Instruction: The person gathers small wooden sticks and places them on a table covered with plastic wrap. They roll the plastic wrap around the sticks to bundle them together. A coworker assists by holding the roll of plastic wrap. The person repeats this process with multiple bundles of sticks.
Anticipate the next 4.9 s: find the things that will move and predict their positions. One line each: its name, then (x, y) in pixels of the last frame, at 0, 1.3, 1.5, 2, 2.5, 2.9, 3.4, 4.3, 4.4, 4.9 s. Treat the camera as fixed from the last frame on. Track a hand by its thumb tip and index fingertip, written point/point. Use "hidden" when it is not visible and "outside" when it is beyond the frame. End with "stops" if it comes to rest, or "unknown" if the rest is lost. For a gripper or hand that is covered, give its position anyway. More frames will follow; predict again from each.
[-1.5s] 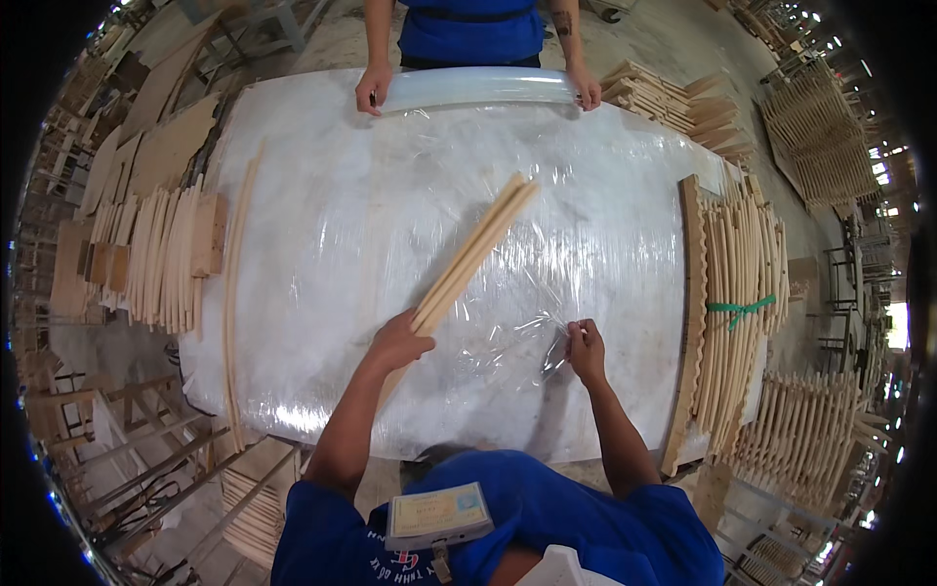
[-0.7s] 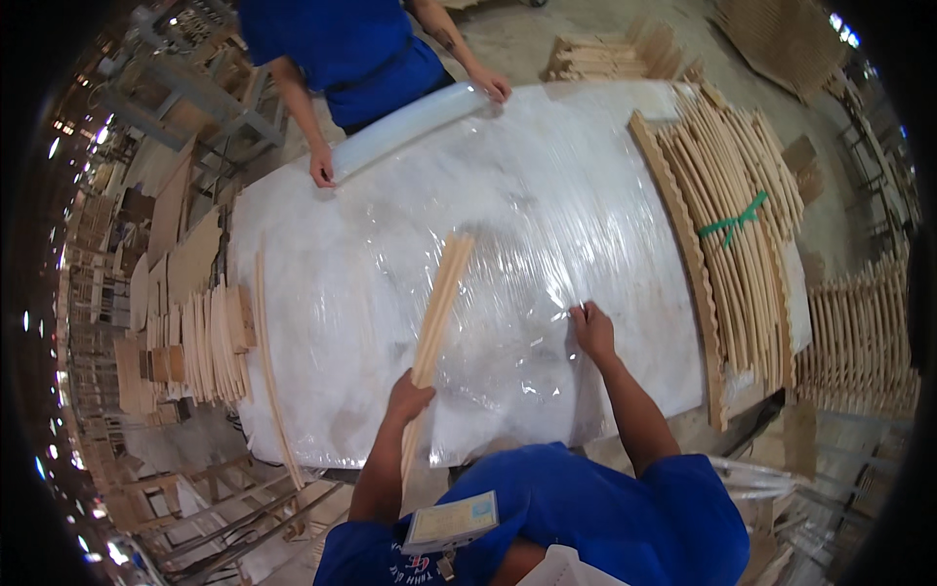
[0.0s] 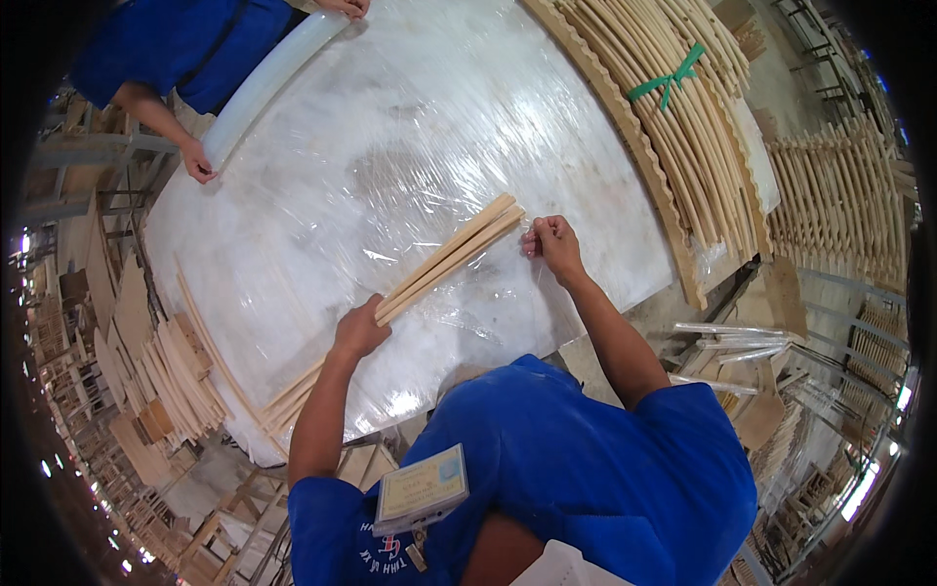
bundle of thin wooden sticks: (392, 305) (351, 320) (350, 319) (351, 314) (378, 317) (386, 303) (375, 304) (366, 322) (360, 323) (348, 302)
clear plastic wrap sheet: (392, 173) (352, 184) (347, 172) (352, 170) (371, 179) (367, 176) (362, 174) (352, 160) (348, 164) (340, 153)
left hand: (387, 327)/(384, 302) (402, 310)/(367, 277) (431, 285)/(415, 275) (432, 267)/(401, 255) (442, 289)/(412, 280) (432, 286)/(404, 265) (427, 280)/(397, 264) (429, 279)/(403, 273) (425, 270)/(399, 265) (424, 256)/(392, 244)
right hand: (534, 215)/(532, 225) (462, 241)/(461, 220) (456, 240)/(454, 219) (457, 238)/(457, 218) (471, 268)/(465, 246) (449, 277)/(453, 240) (448, 267)/(456, 222) (449, 257)/(461, 227) (445, 250)/(456, 223) (433, 249)/(439, 204)

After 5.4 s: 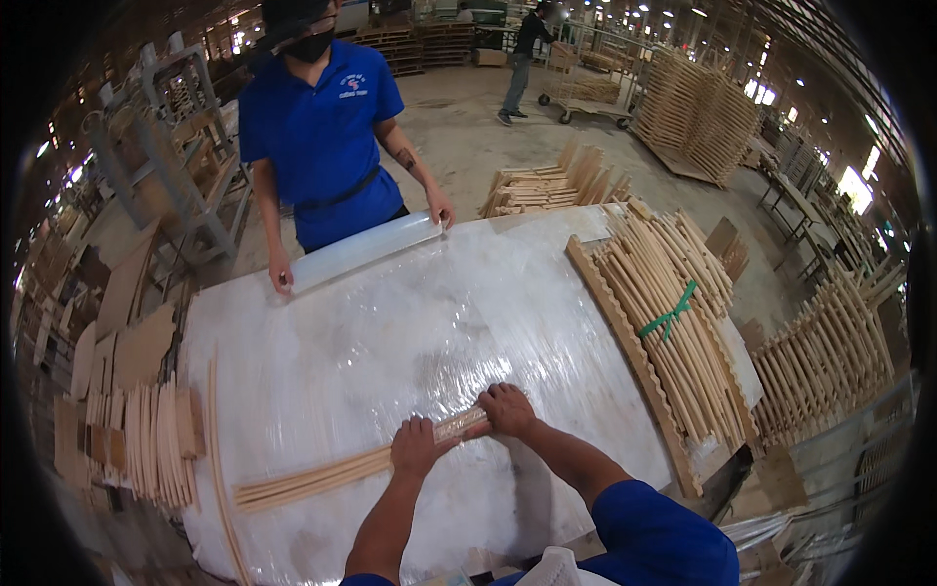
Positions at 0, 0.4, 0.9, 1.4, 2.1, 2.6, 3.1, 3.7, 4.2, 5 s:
bundle of thin wooden sticks: (375, 460) (395, 520) (410, 501) (400, 483) (406, 511) (381, 480) (387, 488) (387, 511) (367, 476) (403, 523)
clear plastic wrap sheet: (410, 340) (423, 388) (422, 381) (412, 372) (420, 383) (400, 357) (411, 369) (401, 383) (379, 363) (411, 395)
left hand: (459, 441)/(428, 428) (476, 501)/(444, 484) (457, 483)/(439, 469) (456, 476)/(437, 458) (460, 475)/(438, 468) (464, 471)/(434, 444) (465, 473)/(441, 459) (473, 486)/(460, 471) (477, 457)/(450, 431) (514, 494)/(479, 485)
right hand: (468, 432)/(481, 403) (489, 489)/(503, 462) (468, 456)/(483, 446) (463, 450)/(473, 438) (477, 490)/(479, 464) (438, 432)/(447, 393) (465, 473)/(477, 447) (479, 475)/(481, 440) (464, 405)/(472, 378) (519, 506)/(526, 474)

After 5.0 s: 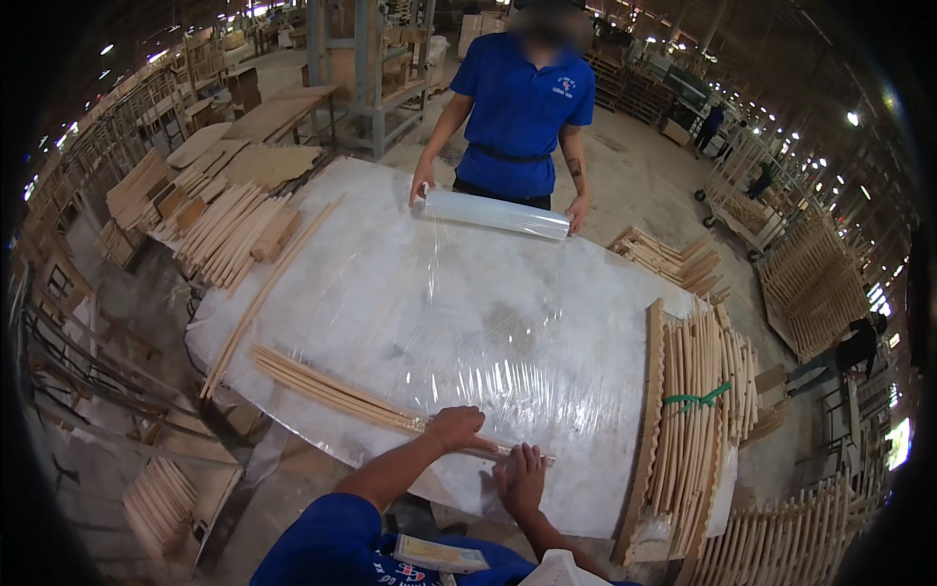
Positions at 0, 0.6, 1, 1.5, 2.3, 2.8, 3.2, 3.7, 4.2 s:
bundle of thin wooden sticks: (395, 416) (410, 387) (416, 372) (419, 371) (403, 396) (404, 397) (403, 391) (419, 353) (415, 401)
clear plastic wrap sheet: (480, 325) (485, 306) (491, 297) (493, 304) (482, 311) (480, 309) (479, 301) (483, 282) (482, 318)
left hand: (498, 452)/(475, 430) (484, 431)/(478, 395) (489, 412)/(477, 386) (490, 410)/(476, 383) (481, 430)/(467, 399) (490, 422)/(480, 401) (486, 401)/(472, 388) (486, 394)/(475, 358) (466, 423)/(449, 396)
right hand: (492, 469)/(517, 447) (501, 403)/(528, 380) (518, 382)/(534, 372) (546, 506)/(513, 494) outside (458, 434)/(453, 417) (488, 417)/(505, 395) (512, 343)/(532, 325) (493, 408)/(505, 403)

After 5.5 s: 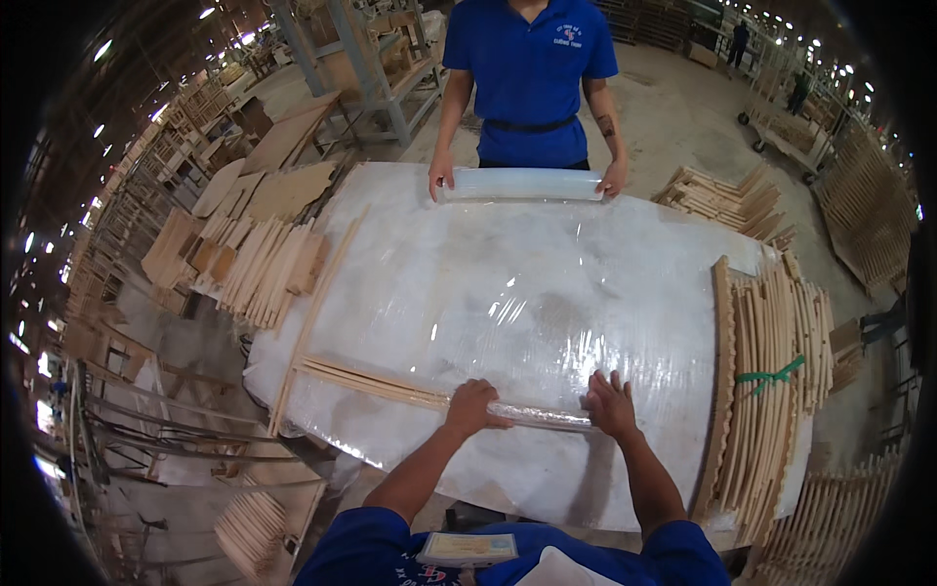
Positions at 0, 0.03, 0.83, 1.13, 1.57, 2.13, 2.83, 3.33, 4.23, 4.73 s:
bundle of thin wooden sticks: (448, 403) (454, 401) (451, 348) (449, 351) (470, 434) (469, 398) (476, 392) (476, 419) (495, 361) (490, 428)
clear plastic wrap sheet: (512, 300) (514, 299) (514, 267) (512, 271) (524, 321) (524, 295) (527, 294) (529, 309) (539, 276) (532, 312)
left hand: (510, 427)/(492, 394) (512, 426)/(495, 391) (531, 375)/(508, 339) (524, 376)/(498, 344) (543, 449)/(516, 420) (535, 401)/(519, 385) (536, 413)/(512, 385) (532, 397)/(511, 388) (538, 382)/(517, 357) (540, 447)/(514, 411)
right hand: (589, 394)/(591, 377) (587, 399)/(591, 381) (556, 322)/(569, 301) (545, 362)/(563, 341) (568, 448)/(582, 421) (556, 394)/(582, 357) (550, 413)/(574, 387) (543, 448)/(571, 412) (559, 339)/(572, 327) (553, 444)/(577, 422)

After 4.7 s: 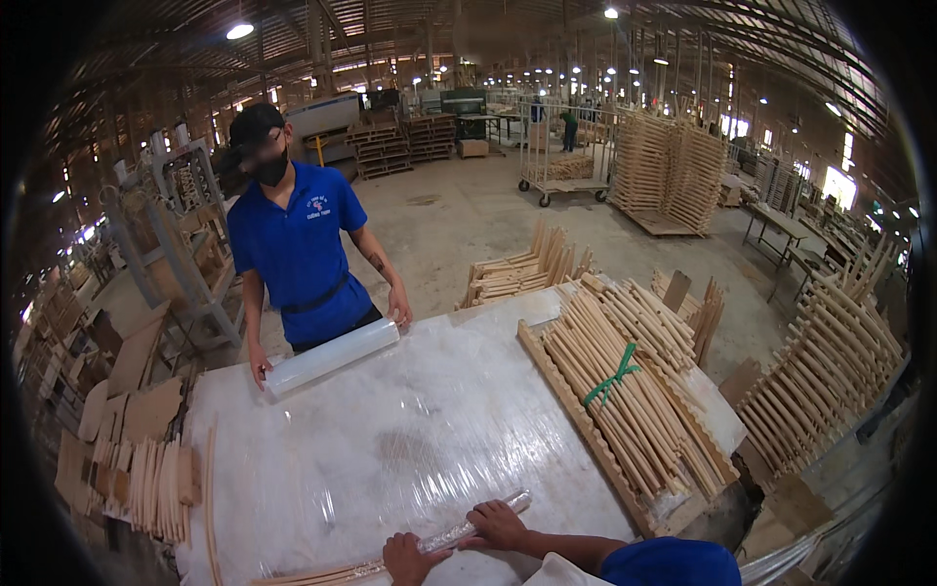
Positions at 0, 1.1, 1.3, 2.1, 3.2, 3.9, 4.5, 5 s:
bundle of thin wooden sticks: (398, 557) (371, 511) (387, 537) (387, 521) (396, 544) (388, 509) (415, 528) (399, 494)
clear plastic wrap sheet: (378, 451) (361, 425) (365, 447) (369, 433) (373, 454) (362, 431) (379, 441) (369, 422)
left hand: (452, 552)/(413, 535) (428, 507)/(397, 495) (445, 535)/(414, 522) (433, 521)/(407, 500) (437, 516)/(412, 501) (415, 513)/(390, 495) (426, 500)/(399, 483) (426, 498)/(401, 481)
right hand: (459, 544)/(470, 518) (428, 480)/(437, 467) (450, 526)/(460, 504) (444, 463)/(455, 434) (463, 545)/(467, 513) (435, 505)/(447, 484) (459, 521)/(468, 483) (439, 441)/(448, 425)

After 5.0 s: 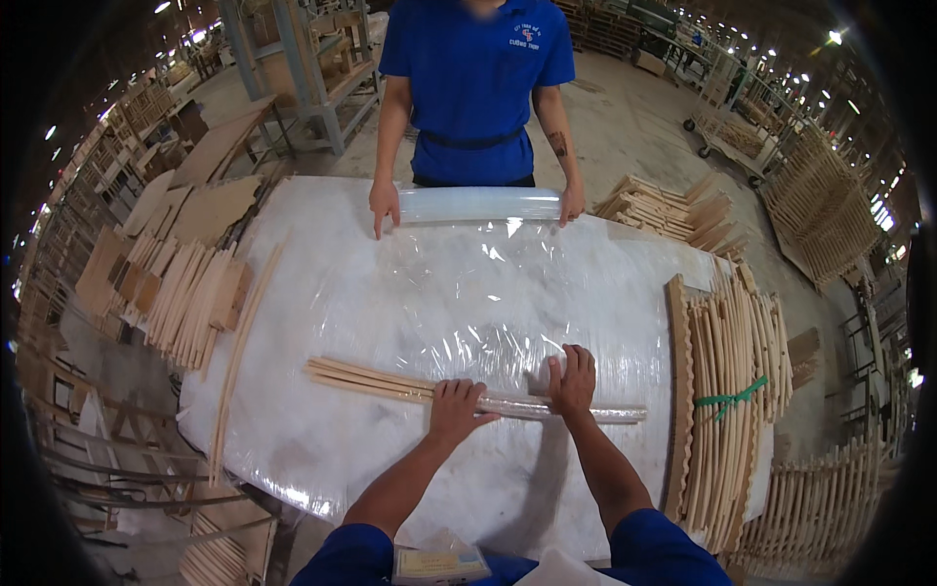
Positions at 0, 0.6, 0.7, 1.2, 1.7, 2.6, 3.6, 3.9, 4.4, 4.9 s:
bundle of thin wooden sticks: (473, 401) (474, 465) (466, 461) (473, 409) (468, 442) (484, 415) (491, 440) (495, 415) (490, 437) (494, 445)
clear plastic wrap sheet: (479, 305) (479, 352) (470, 346) (478, 311) (465, 335) (475, 313) (479, 331) (489, 315) (475, 328) (470, 332)
left hand: (500, 418)/(483, 388) (496, 475)/(473, 447) (496, 460)/(470, 428) (500, 427)/(485, 396) (494, 455)/(474, 427) (485, 428)/(471, 401) (487, 437)/(469, 406) (479, 430)/(466, 394) (476, 450)/(457, 424) (491, 434)/(464, 391)
right hand: (546, 363)/(562, 348) (520, 483)/(544, 457) (514, 490)/(539, 459) (527, 392)/(551, 360) (512, 458)/(535, 438) (517, 396)/(543, 367) (494, 459)/(528, 418) (513, 389)/(541, 355) (509, 453)/(535, 435) (489, 465)/(525, 425)

